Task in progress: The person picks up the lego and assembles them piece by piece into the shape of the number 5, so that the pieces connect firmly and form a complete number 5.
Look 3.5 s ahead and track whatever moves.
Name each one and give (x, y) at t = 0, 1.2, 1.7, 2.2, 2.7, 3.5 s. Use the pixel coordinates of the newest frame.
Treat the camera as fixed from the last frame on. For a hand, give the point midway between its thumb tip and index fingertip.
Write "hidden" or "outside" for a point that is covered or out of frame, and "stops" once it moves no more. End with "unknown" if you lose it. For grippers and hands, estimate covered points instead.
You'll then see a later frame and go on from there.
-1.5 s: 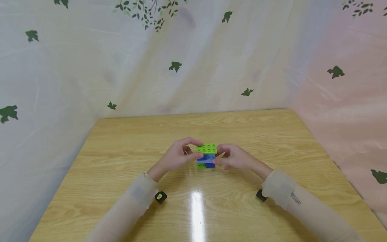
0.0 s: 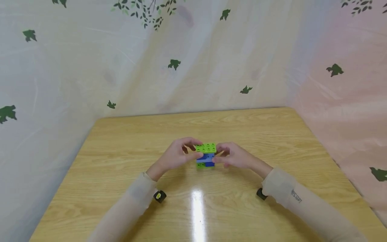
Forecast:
green and blue lego number 5: (206, 155) (206, 157) (203, 154) (200, 151) stops
left hand: (203, 150) (200, 151) (196, 143) (193, 141) stops
right hand: (212, 157) (213, 148) (210, 137) (206, 136) (204, 139) (202, 139)

